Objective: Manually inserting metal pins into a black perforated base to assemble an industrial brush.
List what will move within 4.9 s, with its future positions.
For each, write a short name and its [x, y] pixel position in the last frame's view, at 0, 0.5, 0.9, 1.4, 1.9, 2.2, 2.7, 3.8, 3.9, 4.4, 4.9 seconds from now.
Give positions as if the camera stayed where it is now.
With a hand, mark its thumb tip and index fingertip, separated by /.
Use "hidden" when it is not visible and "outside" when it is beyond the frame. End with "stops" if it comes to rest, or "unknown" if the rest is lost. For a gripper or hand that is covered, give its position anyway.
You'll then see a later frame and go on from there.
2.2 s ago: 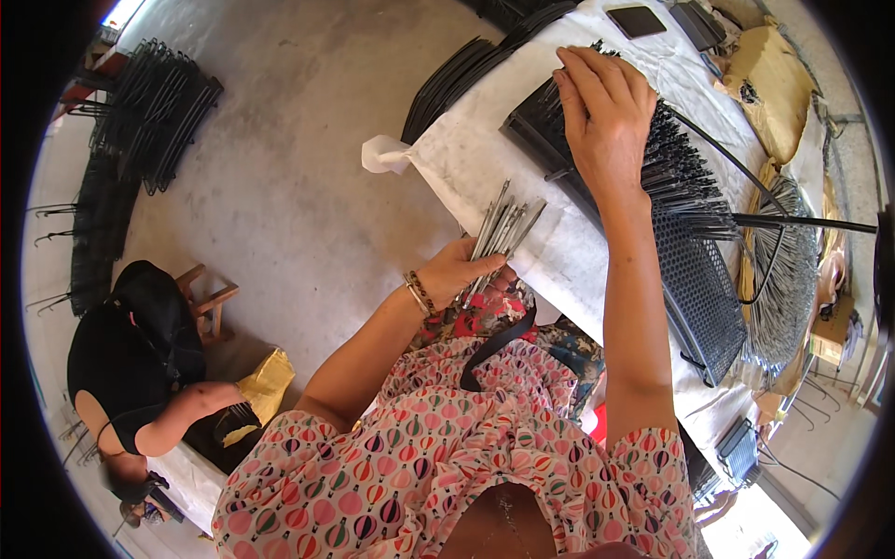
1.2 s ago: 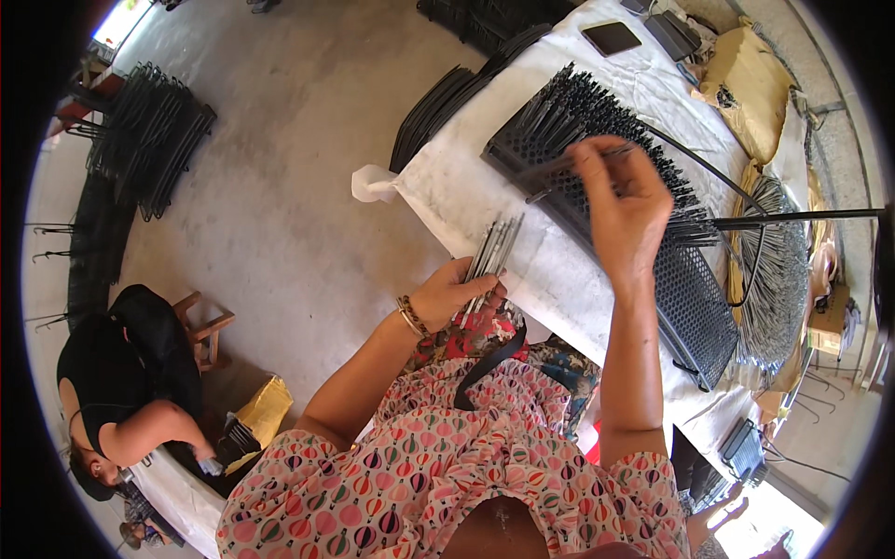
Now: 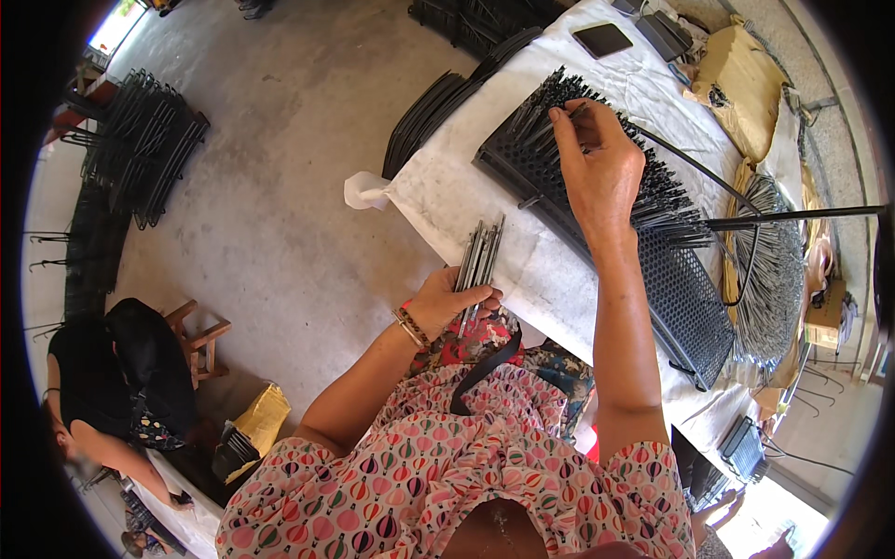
bundle of metal pins: [478, 266] [480, 265] [479, 266] [477, 266] [478, 267] [474, 260] [487, 263] [484, 264] [483, 264] [474, 263] [473, 248]
left hand: [488, 288]/[493, 286] [488, 287]/[494, 285] [488, 292]/[493, 289] [487, 288]/[490, 288] [485, 293]/[486, 287] [480, 289]/[485, 283] [488, 297]/[496, 287] [494, 280]/[496, 288] [493, 285]/[494, 292] [479, 282]/[490, 278] [477, 281]/[487, 267]
right hand: [561, 115]/[573, 112] [545, 113]/[557, 103] [558, 108]/[570, 99] [561, 111]/[583, 78] [551, 119]/[559, 103] [530, 180]/[533, 168] [509, 224]/[511, 224] [602, 112]/[608, 97] [593, 113]/[599, 99] [596, 117]/[601, 104] [553, 137]/[562, 129]

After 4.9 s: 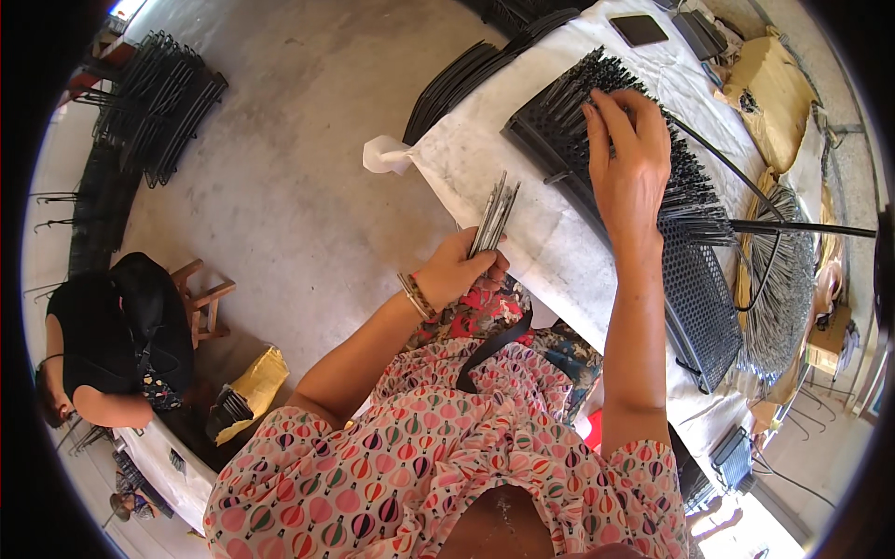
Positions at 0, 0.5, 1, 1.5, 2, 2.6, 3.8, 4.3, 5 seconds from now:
bundle of metal pins: [494, 221] [502, 229] [500, 234] [497, 227] [506, 238] [503, 220] [515, 238] [509, 237] [517, 278]
metal pin: hidden hidden [528, 236] [619, 181] [611, 133] hidden hidden hidden hidden
metal pin: hidden hidden hidden hidden hidden [557, 205] [608, 126] hidden hidden
left hand: [495, 255]/[506, 242] [498, 259]/[500, 247] [503, 244]/[512, 252] [498, 244]/[509, 248] [503, 256]/[514, 256] [509, 235]/[518, 230] [511, 257]/[520, 261] [506, 259]/[515, 260] [541, 241]/[535, 284]
right hand: [590, 115]/[599, 109] [502, 210]/[517, 217] [545, 207]/[546, 210] [651, 149]/[658, 145] [631, 122]/[644, 115] [577, 169]/[587, 167] [624, 115]/[641, 112] [600, 124]/[610, 105] [536, 277]/[538, 248]

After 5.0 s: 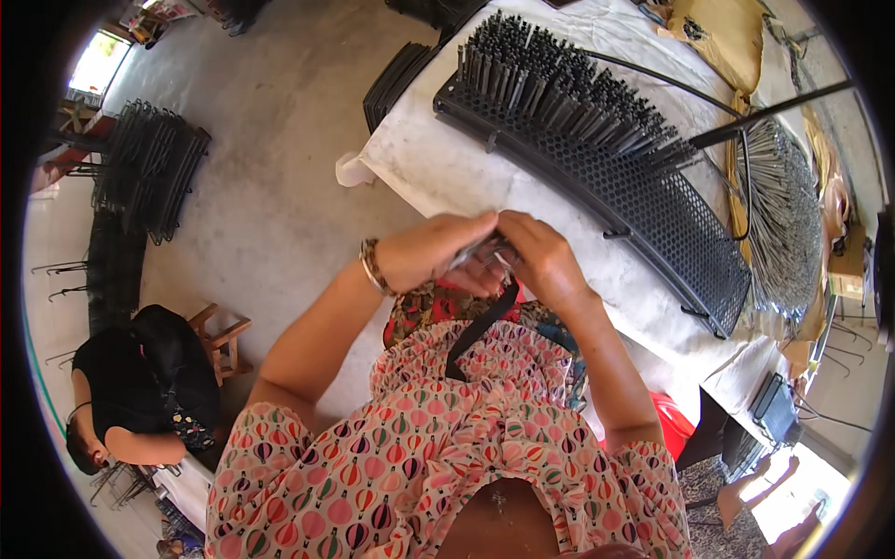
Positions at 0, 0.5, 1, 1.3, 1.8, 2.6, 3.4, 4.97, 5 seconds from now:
bundle of metal pins: [482, 253] [552, 208] [572, 202] [574, 227] [581, 228] [602, 228] stops
few metal pins: hidden hidden hidden hidden [605, 235] [686, 167] [675, 166] hidden hidden
left hand: [490, 208]/[503, 256] [531, 247]/[529, 174] [556, 239]/[557, 226] [559, 260]/[564, 257] [571, 255]/[578, 257] [600, 245]/[608, 248] stops
right hand: [506, 249]/[498, 219] [540, 210]/[542, 196] [565, 212]/[563, 213] [594, 223]/[583, 221] [613, 232]/[609, 223] [697, 162]/[723, 152] [690, 164]/[702, 151] [733, 186]/[744, 180] [730, 180]/[741, 174]

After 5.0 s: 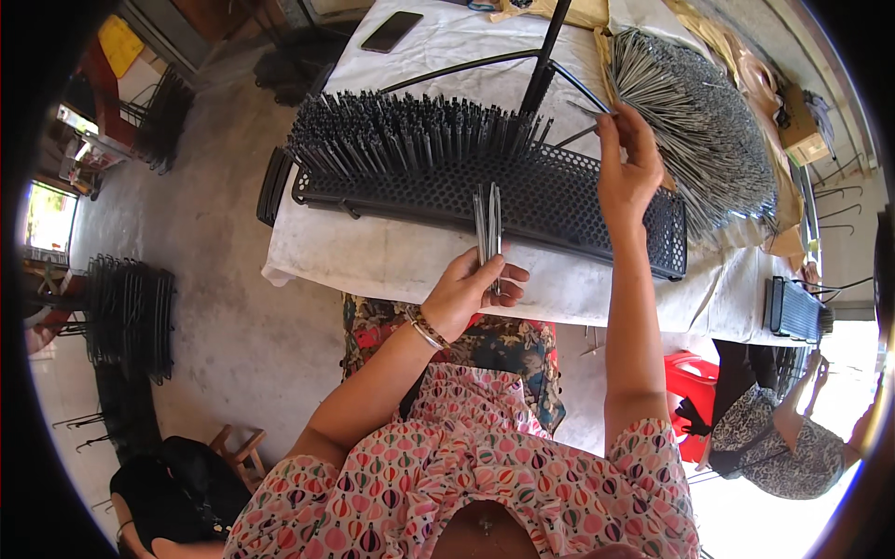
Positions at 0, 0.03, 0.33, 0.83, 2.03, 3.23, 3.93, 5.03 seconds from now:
metal pin: [575, 137] [573, 137] [549, 143] [545, 137] hidden hidden hidden hidden
left hand: [495, 257]/[507, 247] [497, 256]/[510, 247] [483, 251]/[502, 247] [484, 254]/[504, 246] [498, 255]/[510, 251] [484, 238]/[507, 243] [500, 245]/[511, 253] [477, 253]/[486, 240]
right hand: [605, 124]/[615, 111] [601, 120]/[610, 107] [570, 122]/[574, 108] [527, 174]/[537, 149] [561, 110]/[566, 105] [515, 288]/[498, 263] [595, 185]/[594, 169] [549, 130]/[548, 108]

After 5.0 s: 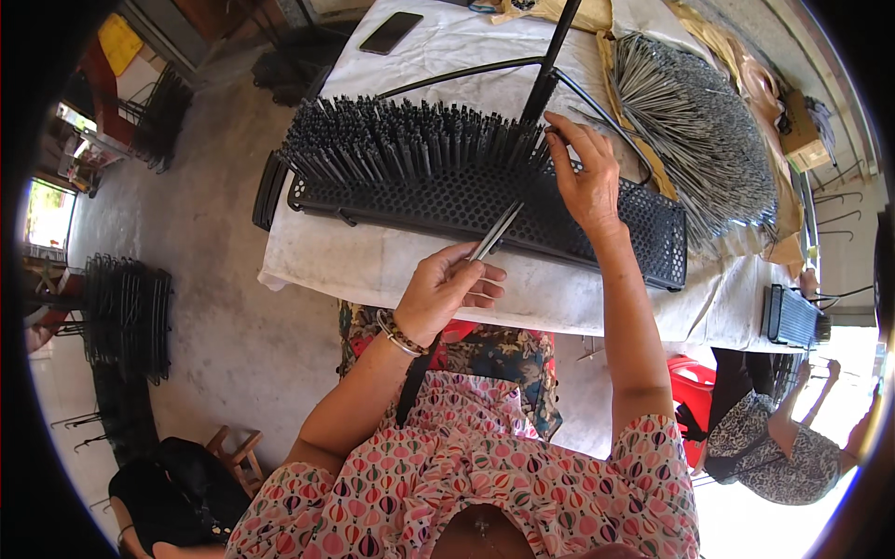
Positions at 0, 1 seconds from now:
bundle of metal pins: [492, 235] [507, 215]
left hand: [478, 262]/[487, 248] [510, 232]/[491, 193]
right hand: [554, 138]/[553, 116] [508, 215]/[512, 190]

